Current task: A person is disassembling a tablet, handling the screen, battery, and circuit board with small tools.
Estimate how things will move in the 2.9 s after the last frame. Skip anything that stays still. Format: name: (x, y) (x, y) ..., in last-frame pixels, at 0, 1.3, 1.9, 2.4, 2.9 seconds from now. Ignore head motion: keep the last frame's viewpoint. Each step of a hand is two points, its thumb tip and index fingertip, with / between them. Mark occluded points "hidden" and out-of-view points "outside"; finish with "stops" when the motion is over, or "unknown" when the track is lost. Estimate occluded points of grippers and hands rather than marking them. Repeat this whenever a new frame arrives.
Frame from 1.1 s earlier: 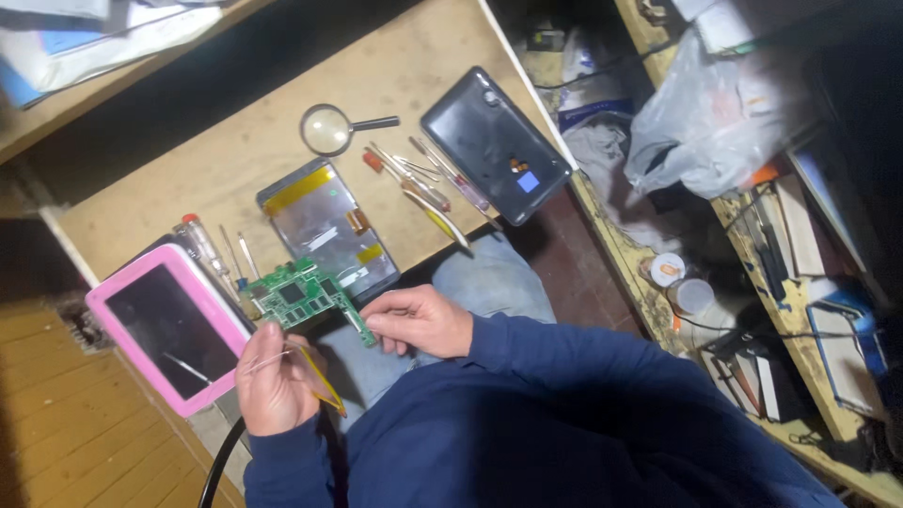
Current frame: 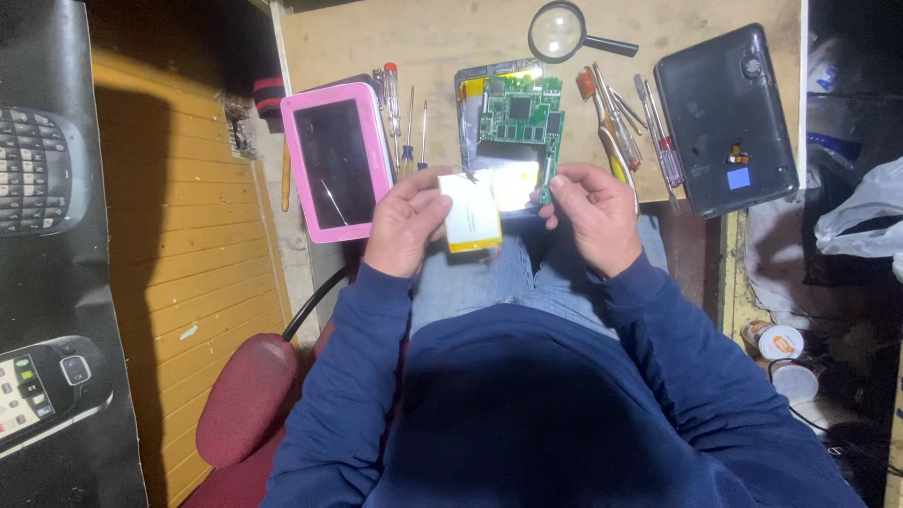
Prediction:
green circuit board: (522, 114) (573, 15) (571, 40) (552, 65) (523, 100)
silver battery with yellow tape: (471, 212) (420, 170) (448, 181) (460, 181) (444, 205)
left hand: (456, 199)/(449, 166) (388, 158)/(382, 124) (425, 168)/(418, 139) (439, 171)/(429, 132) (424, 177)/(426, 147)
right hand: (552, 181)/(549, 174) (611, 112)/(604, 101) (607, 127)/(603, 118) (587, 141)/(583, 134) (564, 167)/(556, 160)

